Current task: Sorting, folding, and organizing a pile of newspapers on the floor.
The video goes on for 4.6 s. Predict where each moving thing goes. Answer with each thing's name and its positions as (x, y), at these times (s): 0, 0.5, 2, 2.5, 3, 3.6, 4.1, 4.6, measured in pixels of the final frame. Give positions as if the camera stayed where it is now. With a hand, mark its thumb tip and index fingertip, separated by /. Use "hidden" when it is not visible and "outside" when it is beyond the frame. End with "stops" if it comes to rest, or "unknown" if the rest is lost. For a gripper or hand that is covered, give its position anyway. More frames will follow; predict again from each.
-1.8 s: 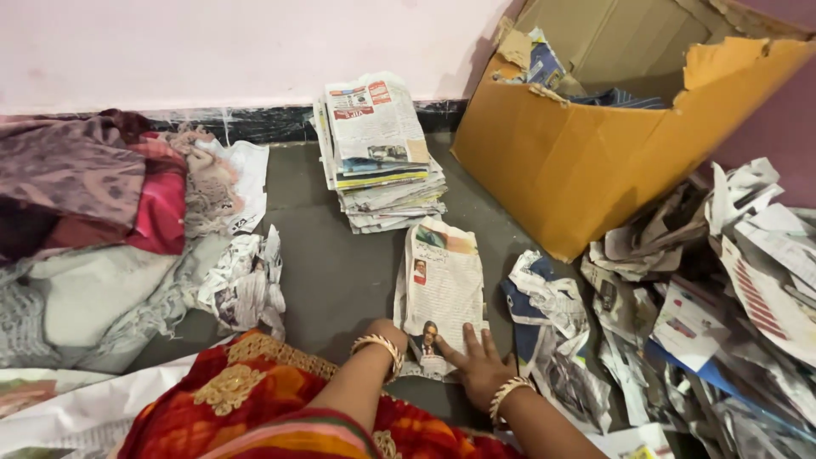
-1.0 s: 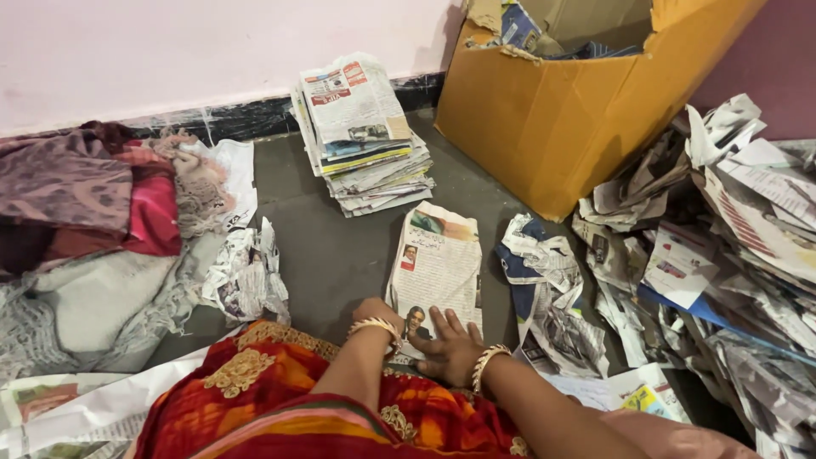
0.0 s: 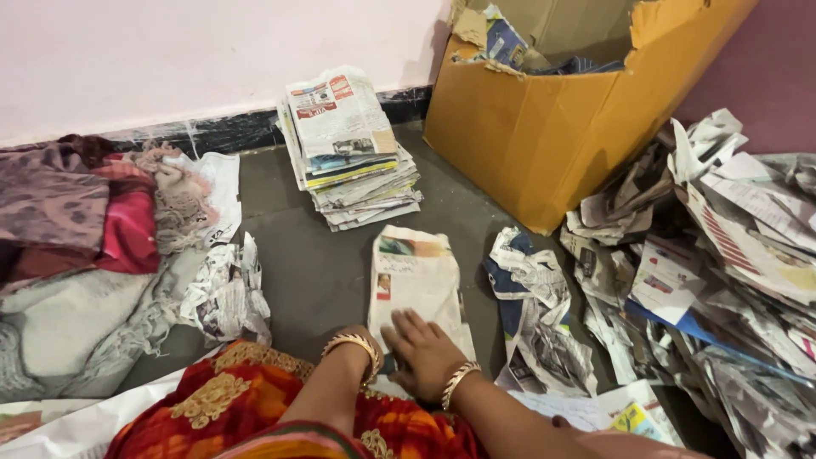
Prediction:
left hand: (380, 354)/(368, 346) (391, 323)/(357, 314) (409, 312)/(394, 282) (389, 297)/(383, 268) (419, 318)/(412, 284) (419, 321)/(387, 277) (394, 285)/(368, 263) (390, 261)/(380, 262)
right hand: (395, 370)/(388, 326) (389, 383)/(401, 315) (422, 317)/(434, 285) (407, 325)/(432, 287) (429, 306)/(448, 283) (411, 287)/(443, 256) (424, 276)/(456, 252) (434, 274)/(454, 254)

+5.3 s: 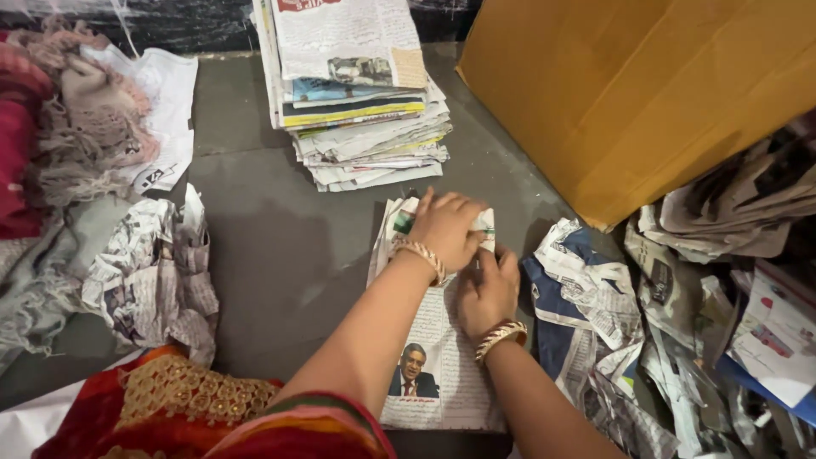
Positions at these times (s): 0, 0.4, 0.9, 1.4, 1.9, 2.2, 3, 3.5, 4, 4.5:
folded newspaper with portrait photos: (433, 311) (439, 315) (442, 317) (440, 316) (440, 319) (437, 320) (433, 324) (426, 333) (431, 338) (427, 319)
left hand: (476, 234)/(483, 208) (494, 232)/(477, 217) (485, 226)/(466, 215) (484, 232)/(477, 207) (477, 222)/(475, 202) (481, 200)/(472, 179) (478, 207)/(469, 210) (448, 213)/(424, 209) (390, 262)/(345, 252) (454, 369)/(450, 318)
right hand: (468, 275)/(476, 245) (468, 281)/(471, 256) (465, 277)/(469, 258) (464, 274)/(486, 245) (466, 279)/(487, 235) (467, 279)/(482, 232) (456, 273)/(479, 230) (446, 273)/(463, 238) stops

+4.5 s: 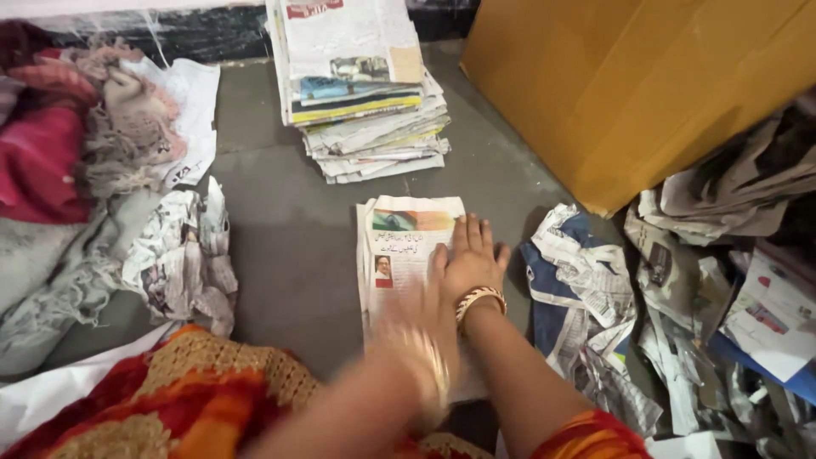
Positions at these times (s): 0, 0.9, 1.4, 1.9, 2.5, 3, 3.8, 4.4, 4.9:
folded newspaper with portrait photos: (414, 293) (421, 288) (421, 288) (421, 288) (421, 288) (421, 288) (427, 302) (429, 278) (446, 276)
left hand: (442, 341)/(439, 295) (432, 396)/(413, 362) (427, 390)/(411, 352) (435, 349)/(422, 303) (430, 281)/(410, 230) (410, 280)/(380, 235) (444, 368)/(399, 305) (446, 283)/(415, 279) (413, 235)/(417, 225)
right hand: (438, 249)/(463, 218) (441, 252)/(466, 220) (436, 313)/(465, 272) (440, 323)/(465, 281) (441, 322)/(470, 280) (438, 316)/(468, 278) (444, 327)/(486, 320) (456, 294)/(456, 304) (410, 316)/(408, 262)

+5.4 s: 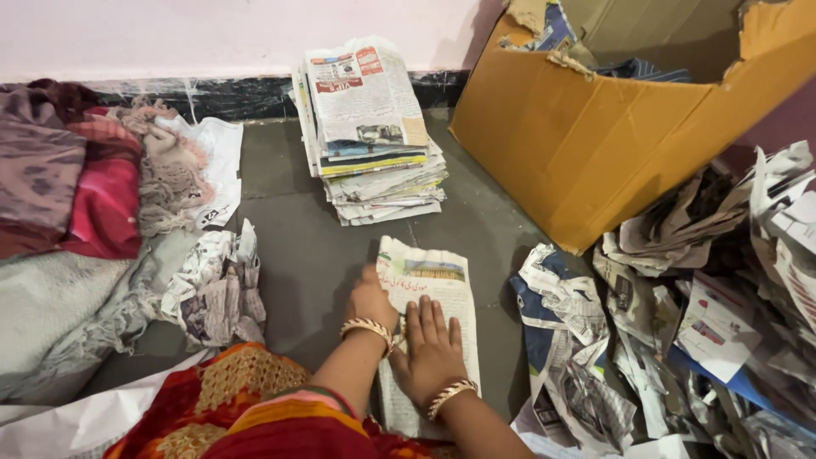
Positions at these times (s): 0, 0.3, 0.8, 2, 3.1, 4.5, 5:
folded newspaper with portrait photos: (427, 331) (421, 331) (419, 328) (419, 328) (419, 328) (435, 292) (485, 58)
left hand: (391, 298)/(377, 275) (408, 315)/(403, 281) (415, 317)/(397, 276) (386, 392)/(381, 283) (376, 341)/(376, 303) (353, 197)/(327, 195) (352, 188)/(332, 184)
right hand: (393, 353)/(414, 304) (402, 349)/(420, 298) (422, 320)/(435, 288) (414, 307)/(441, 274) (419, 418)/(443, 318) (599, 273)/(622, 255) (541, 87)/(551, 75)

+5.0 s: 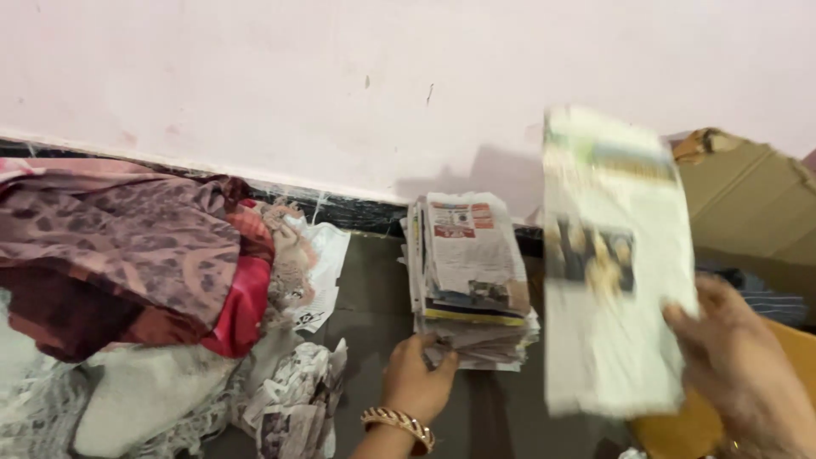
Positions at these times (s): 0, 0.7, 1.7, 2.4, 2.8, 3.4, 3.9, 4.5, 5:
folded newspaper with portrait photos: (616, 265) (478, 246) (513, 271) stops
newspaper with blue and yellow advert: (630, 454) hidden outside outside outside outside outside (604, 458) (624, 458)
left hand: (454, 353)/(431, 337) (465, 355)/(435, 336) outside outside outside outside outside/(526, 450) (491, 428)/(494, 425) (465, 424)/(461, 412)
right hand: (670, 303)/(677, 286) (519, 246)/(531, 230) outside outside outside outside outside outside outside

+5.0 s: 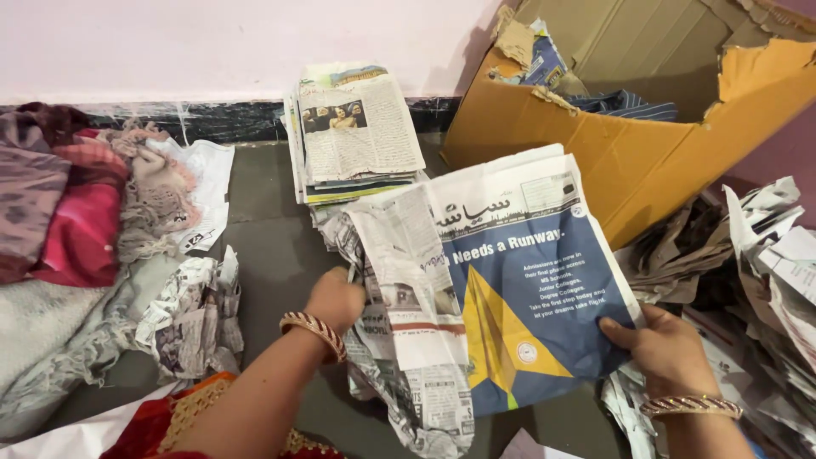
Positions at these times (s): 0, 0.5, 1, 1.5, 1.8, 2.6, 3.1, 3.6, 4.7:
newspaper with blue and yellow advert: (516, 291) (480, 303) (481, 320) (445, 337) (426, 347) (430, 357) (429, 376) (411, 360) (413, 361)
crumpled black-and-white newspaper sheet: (402, 312) (372, 316) (401, 326) (345, 348) (327, 348) (331, 349) (373, 320) (189, 216) (244, 230)
left hand: (355, 288)/(354, 281) (329, 283)/(321, 270) (434, 444)/(481, 373) (426, 439)/(422, 367) (383, 390)/(407, 374) (374, 384)/(385, 380) (360, 291)/(362, 287) (159, 213)/(133, 190) (379, 381)/(362, 308)
right hand: (603, 324)/(605, 309) (561, 331)/(556, 333) (535, 349)/(538, 341) (532, 353)/(533, 353) (520, 340)/(526, 337) (484, 387)/(481, 353) (506, 374)/(504, 349) (507, 376)/(512, 358) (502, 375)/(516, 376)

